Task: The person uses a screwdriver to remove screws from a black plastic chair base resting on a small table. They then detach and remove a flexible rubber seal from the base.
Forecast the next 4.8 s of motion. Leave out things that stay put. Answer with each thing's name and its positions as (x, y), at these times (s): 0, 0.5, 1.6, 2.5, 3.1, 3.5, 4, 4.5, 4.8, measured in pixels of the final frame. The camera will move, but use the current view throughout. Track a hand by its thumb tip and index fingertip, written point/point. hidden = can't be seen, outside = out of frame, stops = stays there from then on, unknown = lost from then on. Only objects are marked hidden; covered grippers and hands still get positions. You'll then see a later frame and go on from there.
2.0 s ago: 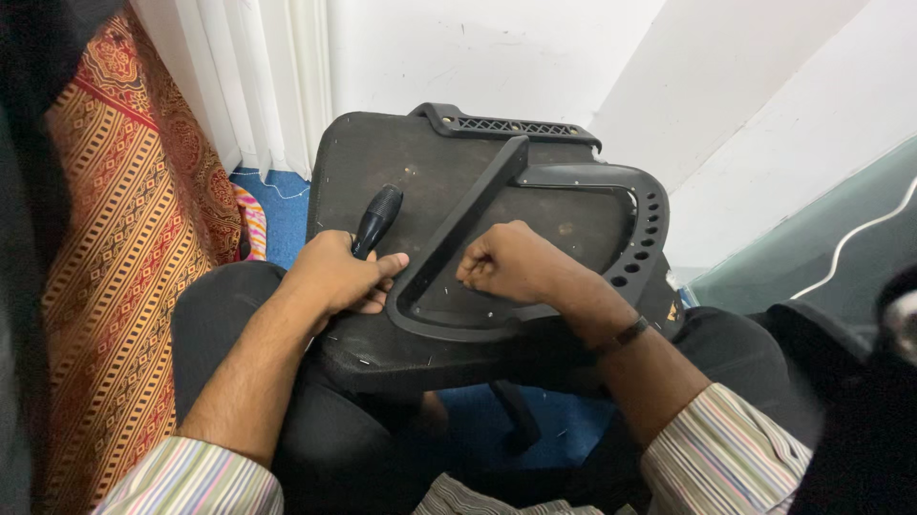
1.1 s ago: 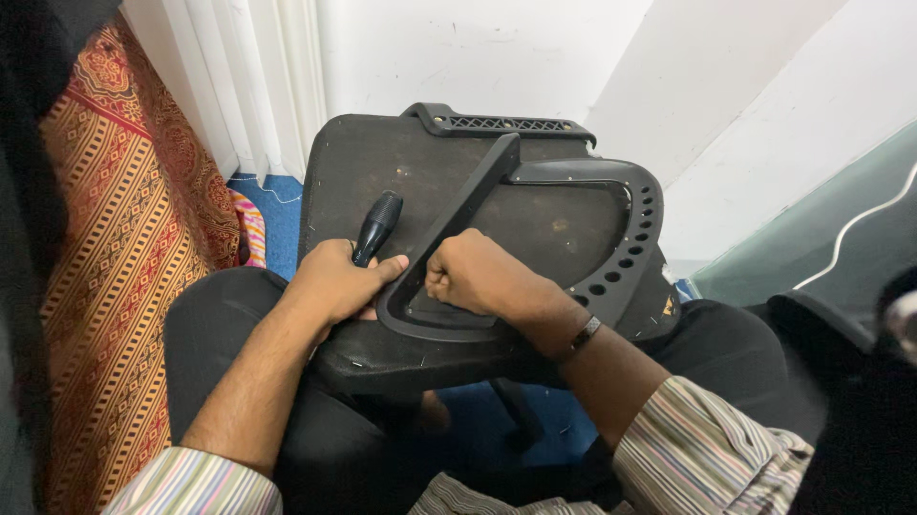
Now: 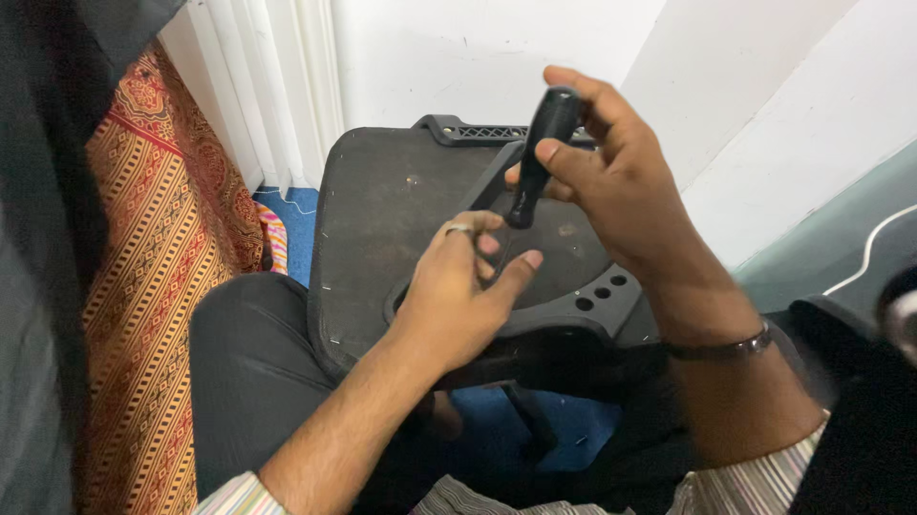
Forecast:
black-handled screwdriver: (526, 200) (544, 197) (523, 231) (502, 229) (497, 230) (497, 230) (487, 239) (500, 234) (504, 234)
black plastic armrest frame: (476, 200) (462, 229) (455, 224) (450, 221) (443, 231) (440, 228) stops
left hand: (535, 257)/(497, 226) (463, 316)/(487, 368) (471, 302)/(480, 319) stops
right hand: (548, 149)/(550, 80) (570, 144)/(584, 86) (534, 192)/(549, 134) (503, 208)/(514, 139) (499, 193)/(500, 138) (501, 200)/(503, 143) (479, 208)/(480, 161) (515, 183)/(515, 160) (512, 182)/(515, 161)

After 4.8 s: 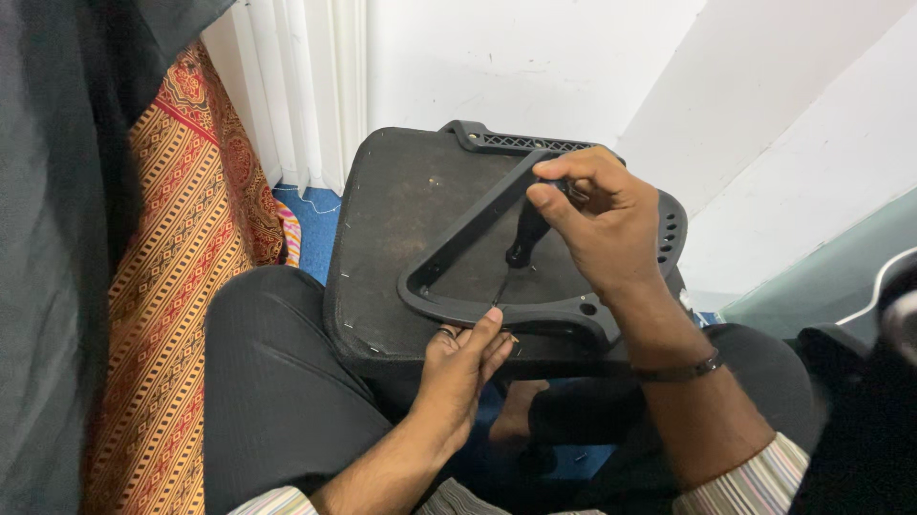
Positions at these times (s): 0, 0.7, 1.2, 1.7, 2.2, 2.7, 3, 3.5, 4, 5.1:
right hand: (536, 193)/(540, 174) (551, 182)/(554, 164) (545, 180)/(549, 164) (545, 181)/(548, 165) (545, 180)/(546, 165) (543, 182)/(550, 165) (526, 193)/(543, 164) (535, 181)/(548, 162) (536, 183)/(546, 162) (545, 176)/(545, 146)

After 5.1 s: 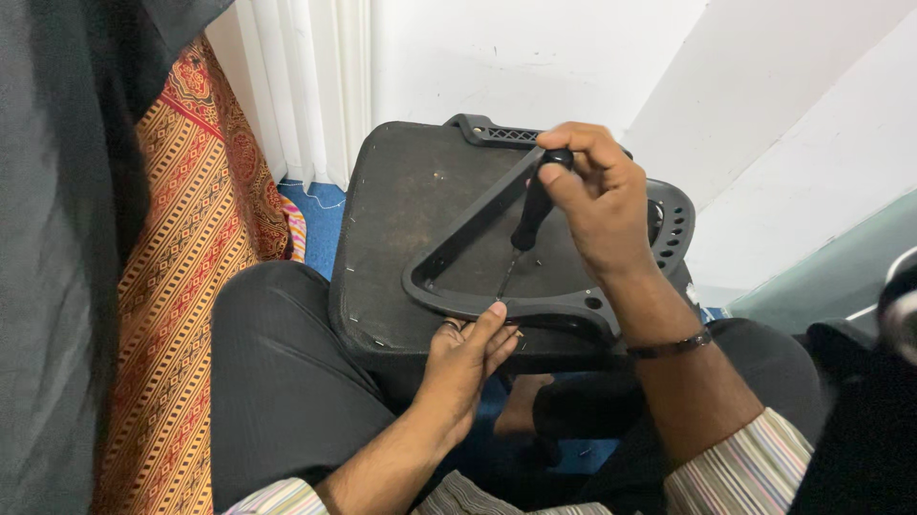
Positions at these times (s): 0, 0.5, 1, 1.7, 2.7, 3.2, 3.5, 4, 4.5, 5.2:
black-handled screwdriver: (529, 227) (529, 224) (534, 222) (549, 213) (539, 221) (568, 174) (584, 157) (519, 275) (523, 272) (625, 216)
small metal screw: hidden hidden (499, 296) (502, 295) (499, 301) (493, 245) hidden hidden hidden (626, 305)
right hand: (544, 167)/(543, 136) (570, 156)/(549, 135) (575, 159)/(555, 134) (579, 158)/(577, 124) (558, 171)/(568, 127) (614, 122)/(631, 74) (559, 155)/(556, 141) (505, 295)/(505, 293) (513, 296)/(508, 290) (600, 159)/(587, 141)

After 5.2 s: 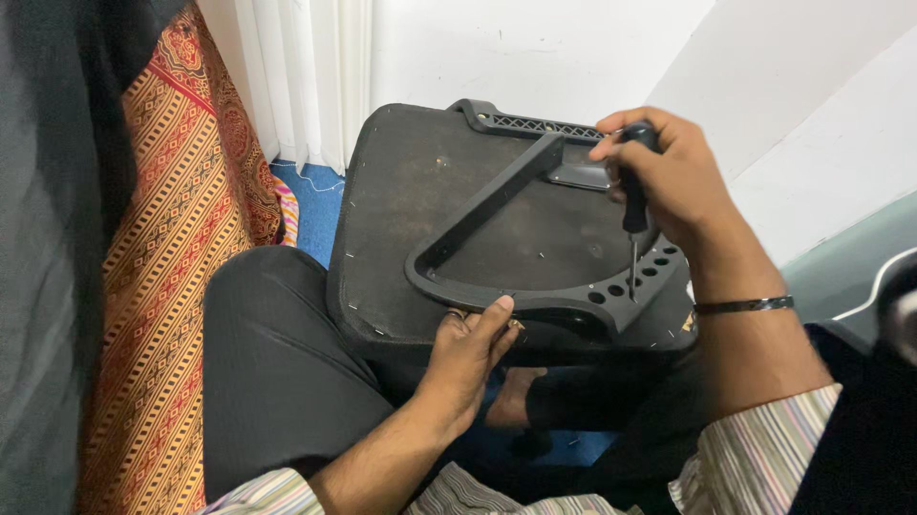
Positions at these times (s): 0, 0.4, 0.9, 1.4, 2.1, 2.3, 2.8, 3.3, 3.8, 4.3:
black-handled screwdriver: (635, 209) (671, 190) (697, 183) (724, 184) (644, 298) (622, 308) (607, 279) (609, 210) (592, 211) (584, 220)
black plastic armrest frame: (484, 205) (491, 208) (487, 204) (487, 204) (494, 197) (529, 181) (534, 187) (525, 182) stops
small metal screw: (632, 299) (608, 272) (597, 237) (572, 244) (540, 253) stops
left hand: (503, 299)/(502, 306) (520, 305)/(508, 361) (605, 246)/(594, 245) (548, 255)/(547, 248) (472, 307)/(508, 283) (451, 250)/(428, 198) (532, 280)/(540, 289) (534, 304)/(532, 300) stops
right hand: (612, 151)/(600, 132) (701, 118)/(702, 88) (787, 120)/(792, 103) (688, 186)/(683, 177) (630, 342)/(603, 284) (592, 354)/(600, 301) (566, 315)/(576, 274) (629, 174)/(675, 104) (604, 181)/(630, 112) (591, 183)/(604, 130)

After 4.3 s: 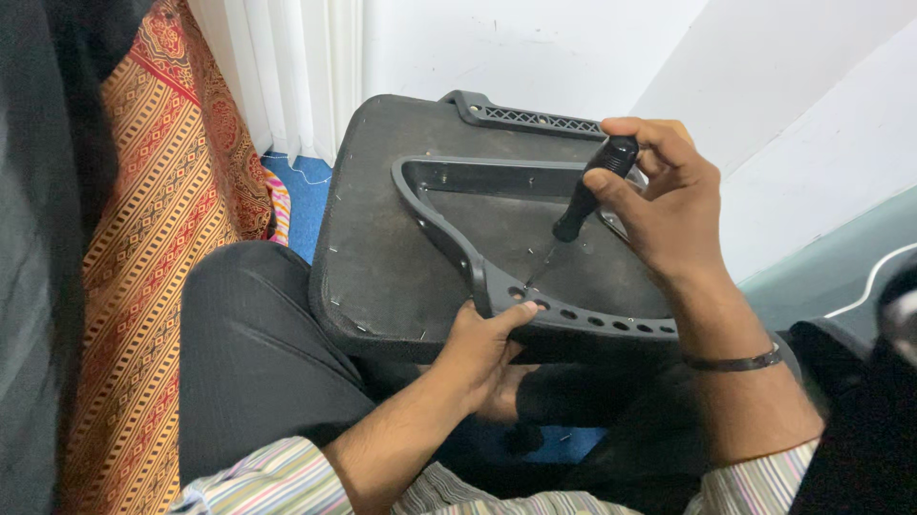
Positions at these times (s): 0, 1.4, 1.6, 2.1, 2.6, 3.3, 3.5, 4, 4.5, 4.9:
right hand: (584, 179)/(597, 127) (592, 140)/(592, 128) (607, 137)/(592, 124) (601, 140)/(594, 128) (606, 143)/(598, 135) (614, 144)/(602, 121) (614, 138)/(606, 114) (628, 140)/(614, 116) (635, 139)/(620, 122) (643, 140)/(633, 123)

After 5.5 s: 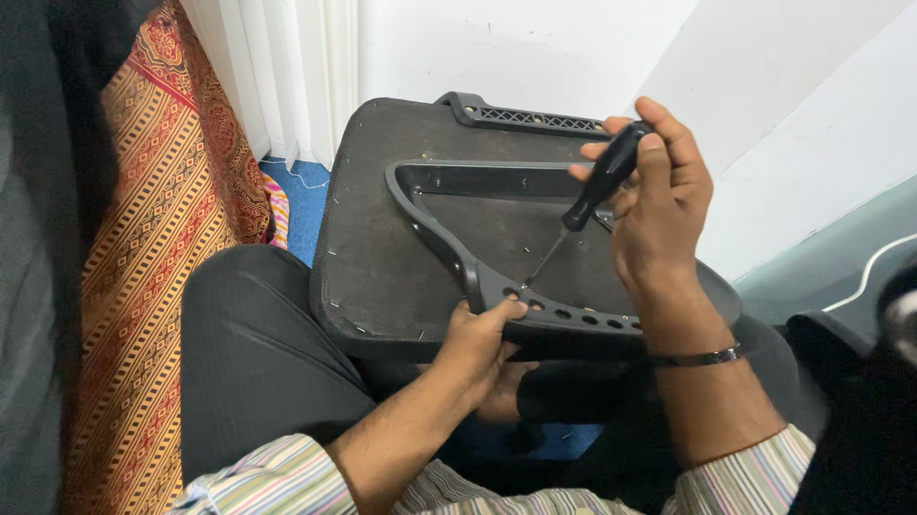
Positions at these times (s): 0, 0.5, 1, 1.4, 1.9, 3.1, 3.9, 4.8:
black-handled screwdriver: (586, 206) (645, 180) (675, 179) (695, 183) (709, 184) (666, 300) (620, 296) (617, 225)
small metal screw: (526, 285) (557, 264) (576, 258) (586, 255) (585, 251) (547, 255) stops
left hand: (519, 305)/(512, 301) (513, 313)/(473, 343) (578, 272)/(575, 249) (568, 253)/(568, 246) (583, 256)/(580, 253) (583, 326)/(605, 366) (557, 313)/(568, 338) (537, 319)/(542, 325)
right hand: (652, 136)/(636, 102) (745, 106)/(729, 70) (796, 113)/(780, 69) (816, 124)/(802, 84) (831, 133)/(823, 93) (640, 337)/(653, 330) (574, 314)/(602, 323) (636, 183)/(666, 117)

